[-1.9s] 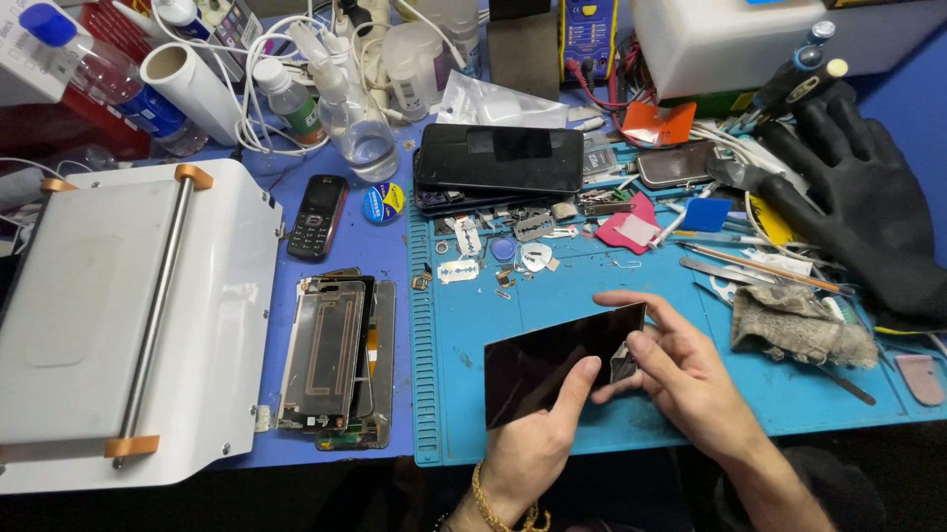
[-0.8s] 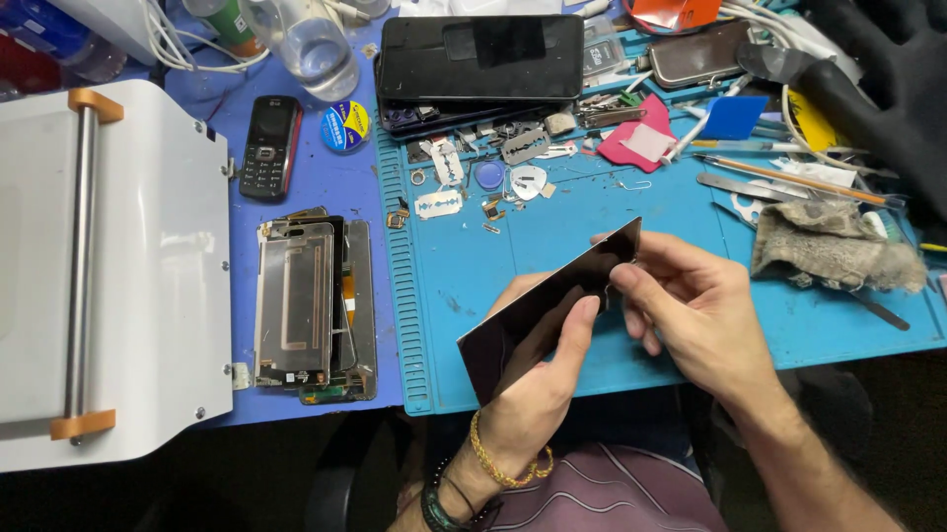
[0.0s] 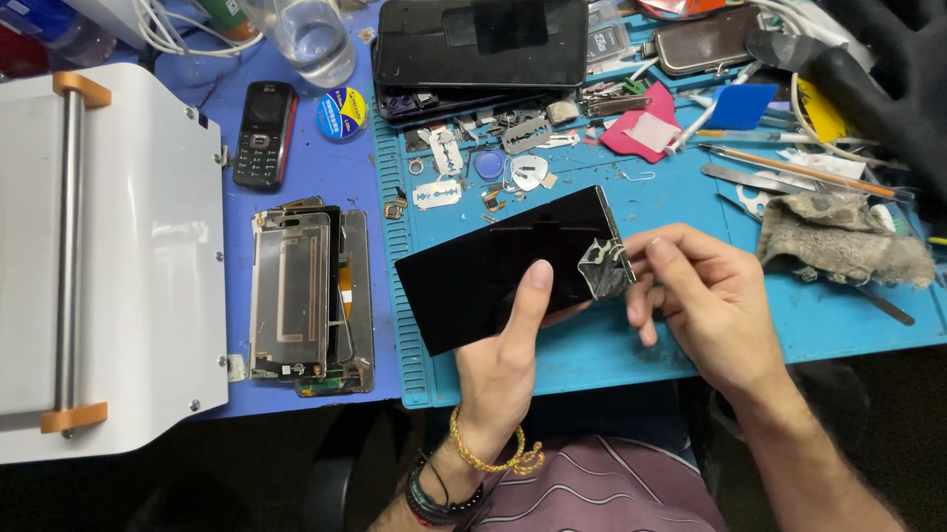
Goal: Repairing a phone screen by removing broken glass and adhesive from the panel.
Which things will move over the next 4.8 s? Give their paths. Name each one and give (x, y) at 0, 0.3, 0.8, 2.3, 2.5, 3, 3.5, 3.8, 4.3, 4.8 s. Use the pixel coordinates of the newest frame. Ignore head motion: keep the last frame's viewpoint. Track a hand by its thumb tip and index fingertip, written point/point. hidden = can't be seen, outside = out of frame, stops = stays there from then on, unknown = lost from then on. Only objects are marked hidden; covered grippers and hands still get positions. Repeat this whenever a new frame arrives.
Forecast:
black phone display panel: (511, 270) (520, 289) (540, 312) (536, 305) (550, 311) (536, 299) (530, 293) (543, 298) (526, 280) (527, 282)
left hand: (539, 269)/(546, 252) (573, 287)/(560, 261) (581, 301)/(571, 258) (597, 306)/(559, 278) (590, 301)/(587, 259) (594, 303)/(565, 279) (576, 298)/(565, 284) (597, 304)/(570, 286) (563, 279)/(565, 267) (567, 281)/(565, 268)
right hand: (659, 243)/(621, 254) (637, 255)/(619, 259) (636, 265)/(606, 244) (631, 266)/(608, 275) (636, 264)/(613, 266) (645, 267)/(614, 242) (632, 272)/(601, 249) (626, 262)/(604, 265) (660, 269)/(614, 242) (619, 270)/(598, 258)

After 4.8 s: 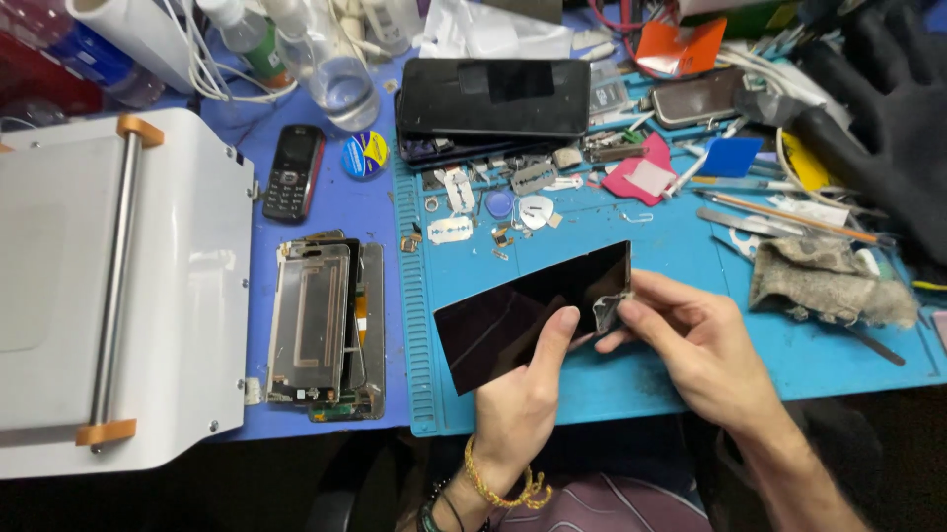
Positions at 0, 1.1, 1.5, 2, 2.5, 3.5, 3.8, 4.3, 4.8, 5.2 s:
black phone display panel: (534, 315) (532, 321) (538, 330) (555, 321) (555, 320) (559, 311) (557, 311) (550, 303) (547, 301) (556, 307)
left hand: (571, 314)/(569, 302) (571, 318)/(562, 298) (576, 319)/(576, 313) (610, 335)/(612, 306) (607, 332)/(608, 324) (606, 330)/(612, 333) (604, 328)/(608, 331) (592, 322)/(605, 328) stops
right hand: (622, 305)/(601, 293) (616, 319)/(585, 286) (619, 288)/(603, 301) (650, 274)/(630, 291) (638, 292)/(615, 282) (647, 276)/(635, 301) (658, 277)/(642, 297) (650, 278)/(622, 290) (650, 283)/(620, 282) (642, 284)/(630, 297)

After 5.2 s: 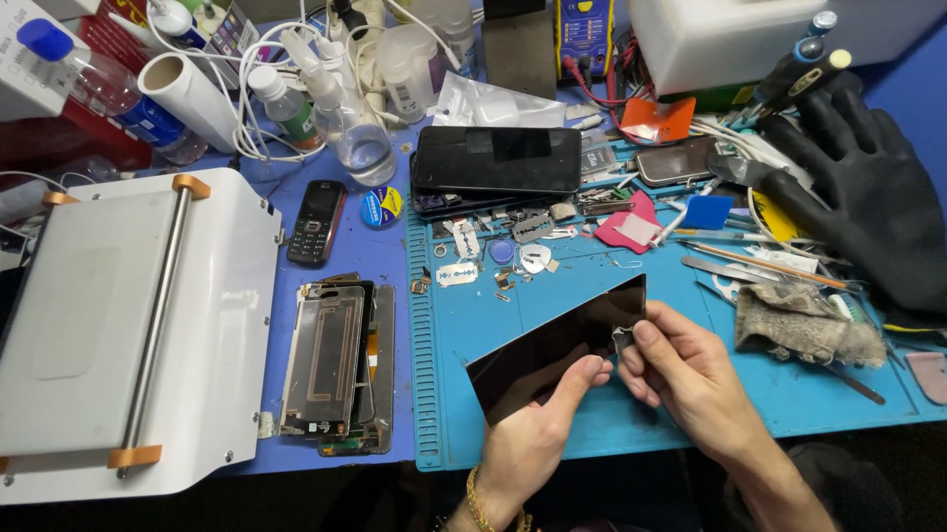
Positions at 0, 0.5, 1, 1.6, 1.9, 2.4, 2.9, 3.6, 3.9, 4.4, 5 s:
left hand: (593, 362)/(607, 371) (593, 363)/(610, 374) (587, 360)/(604, 365) (592, 367)/(606, 372) (607, 370)/(607, 374) (609, 367)/(609, 356) (608, 370)/(607, 357) (590, 363)/(602, 359) (594, 364)/(602, 357) (582, 362)/(597, 369) (579, 357)/(585, 347)
right hand: (637, 328)/(627, 340) (643, 326)/(638, 346) (681, 313)/(618, 323) (635, 335)/(621, 343) (633, 333)/(609, 330) (630, 333)/(601, 322) (627, 337)/(597, 309) (625, 351)/(598, 330) (632, 341)/(610, 330) (620, 356)/(600, 350) (625, 354)/(607, 362)

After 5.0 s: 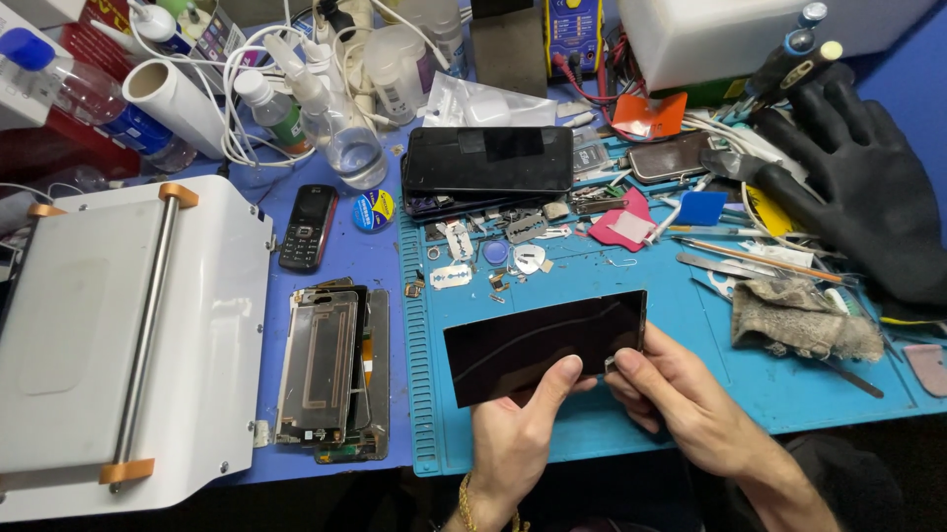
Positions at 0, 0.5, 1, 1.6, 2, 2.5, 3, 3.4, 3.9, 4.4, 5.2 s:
left hand: (574, 360)/(581, 349) (580, 361)/(595, 367) (582, 362)/(591, 364) (580, 359)/(587, 360) (580, 357)/(589, 356) (582, 360)/(597, 366) (570, 353)/(584, 351) (576, 357)/(593, 365) (573, 356)/(592, 362) (570, 355)/(590, 357) (568, 352)/(577, 342)
right hand: (622, 356)/(604, 364) (621, 331)/(630, 359) (637, 331)/(615, 344) (626, 339)/(614, 351) (611, 349)/(597, 333) (611, 343)/(616, 354) (622, 342)/(595, 325) (609, 345)/(606, 349) (602, 354)/(595, 328) (611, 355)/(595, 343) (607, 352)/(590, 329)

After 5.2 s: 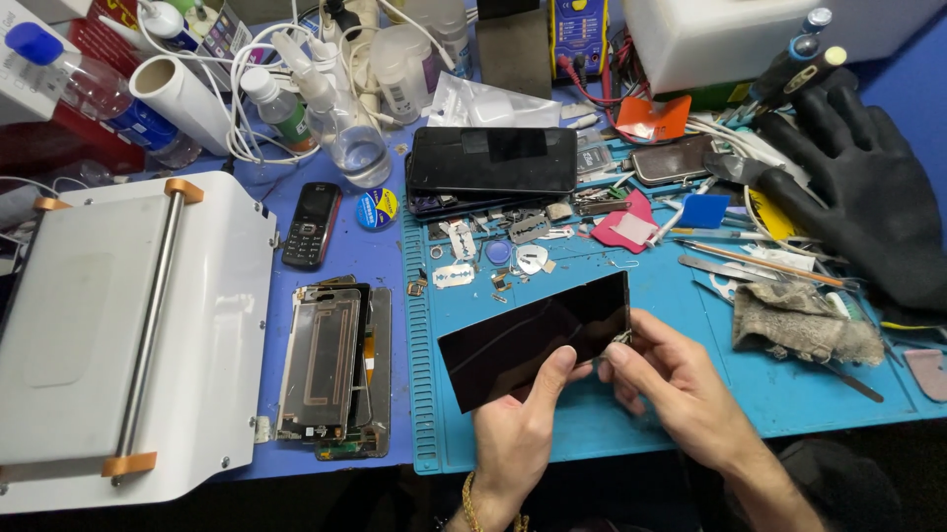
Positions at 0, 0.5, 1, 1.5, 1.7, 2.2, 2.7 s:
left hand: (570, 353)/(579, 343) (575, 355)/(593, 362) (574, 357)/(589, 360) (568, 353)/(582, 352) (579, 361)/(594, 370) (569, 352)/(579, 341) (572, 352)/(596, 359)
right hand: (609, 353)/(592, 330) (607, 351)/(596, 310) (602, 359)/(598, 326) (610, 356)/(595, 309) (602, 358)/(598, 336) (606, 367)/(597, 311) (618, 343)/(594, 340)

